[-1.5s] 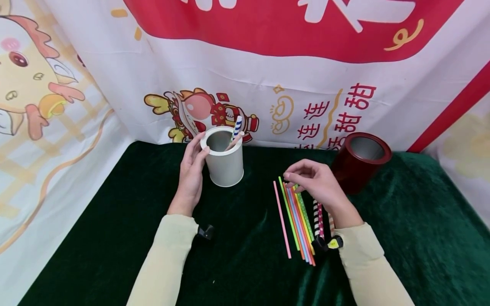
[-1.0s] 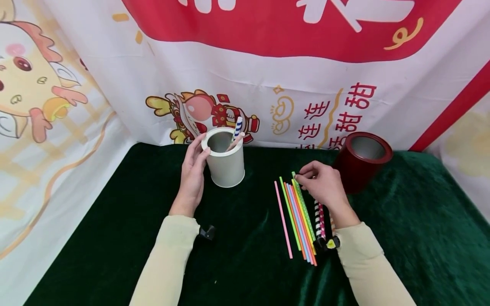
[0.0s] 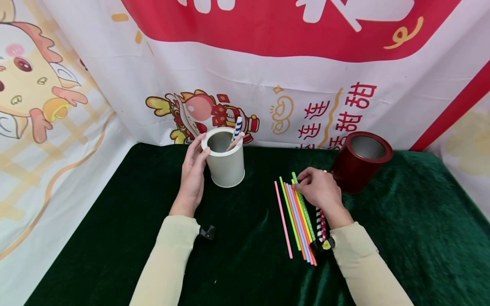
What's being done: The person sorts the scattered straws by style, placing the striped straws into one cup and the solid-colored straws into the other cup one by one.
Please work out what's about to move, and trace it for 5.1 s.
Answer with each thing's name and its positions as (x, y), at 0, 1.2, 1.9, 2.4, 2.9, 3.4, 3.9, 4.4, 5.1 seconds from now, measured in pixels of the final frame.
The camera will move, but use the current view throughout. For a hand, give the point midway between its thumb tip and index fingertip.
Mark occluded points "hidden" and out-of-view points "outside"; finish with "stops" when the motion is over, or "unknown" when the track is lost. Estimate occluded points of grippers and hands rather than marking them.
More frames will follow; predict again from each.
green polka-dot straw: (305, 207) (307, 196) (306, 187) (305, 177) (304, 166) (305, 156) (302, 148) (287, 134) (262, 129)
right hand: (293, 182) (302, 163) (304, 156) (307, 151) (315, 145) (322, 140) (323, 137) (309, 124) (278, 120)

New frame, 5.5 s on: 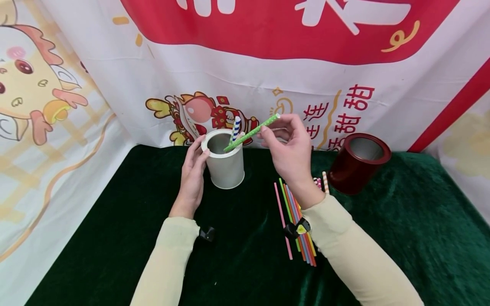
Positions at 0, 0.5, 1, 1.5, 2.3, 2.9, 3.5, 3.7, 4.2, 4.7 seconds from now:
green polka-dot straw: (248, 136) (236, 143) (232, 147) (232, 147) (235, 143) stops
black and white striped straw: (315, 181) (315, 181) (315, 181) (315, 181) (315, 181) (315, 181) (315, 181) (315, 181) (315, 181) (320, 213)
right hand: (263, 125) (247, 130) (241, 134) (235, 142) (241, 142) (276, 150) (305, 156) (305, 162) (307, 178) (311, 181)

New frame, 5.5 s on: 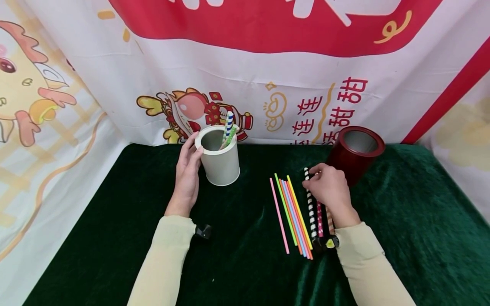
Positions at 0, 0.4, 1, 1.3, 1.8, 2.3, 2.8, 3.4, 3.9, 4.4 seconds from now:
black and white striped straw: (310, 203) (304, 198) (300, 195) (296, 182) (291, 159) (285, 137) (274, 118) (254, 114) (238, 127) (230, 136)
right hand: (303, 177) (301, 169) (300, 163) (300, 149) (298, 125) (298, 102) (294, 86) (271, 89) (251, 103) (238, 113)

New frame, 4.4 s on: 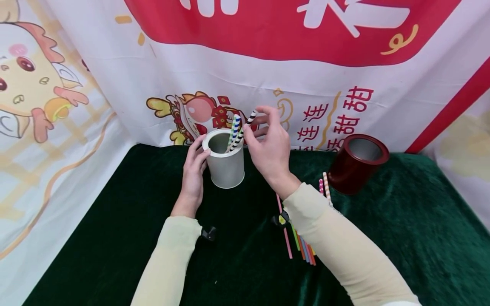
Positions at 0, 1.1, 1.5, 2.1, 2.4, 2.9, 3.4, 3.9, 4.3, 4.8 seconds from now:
orange and white striped straw: (327, 189) (327, 189) (327, 189) (327, 189) (327, 189) (327, 189) (327, 189) (327, 205) stops
right hand: (247, 117) (238, 130) (237, 134) (239, 135) (250, 139) (296, 152) (329, 161) (328, 179) (325, 188) (323, 190)

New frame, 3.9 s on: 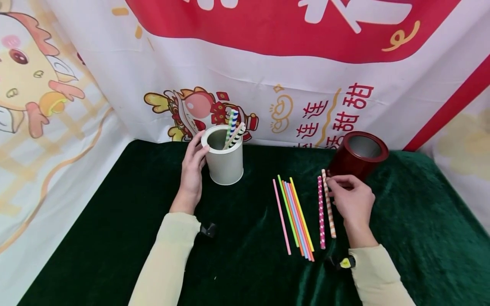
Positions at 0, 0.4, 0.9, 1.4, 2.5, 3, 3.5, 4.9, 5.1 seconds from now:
orange and white striped straw: (328, 203) (328, 202) (328, 203) (326, 202) (321, 172) (311, 148) (299, 139) (262, 126) (256, 129)
right hand: (327, 176) (324, 185) (322, 188) (320, 185) (319, 157) (313, 140) (303, 130) (266, 122) (261, 123)

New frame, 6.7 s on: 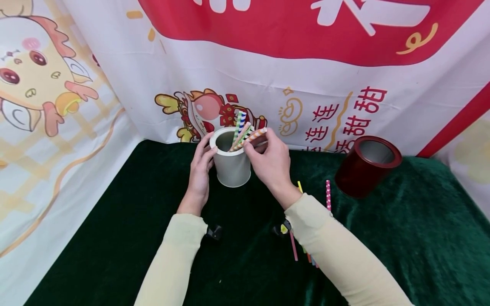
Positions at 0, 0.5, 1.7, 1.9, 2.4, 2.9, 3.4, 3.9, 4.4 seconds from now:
pink polka-dot straw: (328, 197) (328, 197) (328, 197) (328, 197) (328, 197) (328, 197) (330, 219) stops
right hand: (246, 140) (244, 141) (246, 144) (252, 149) (282, 160) (313, 161) (322, 181) (321, 193) (319, 190)

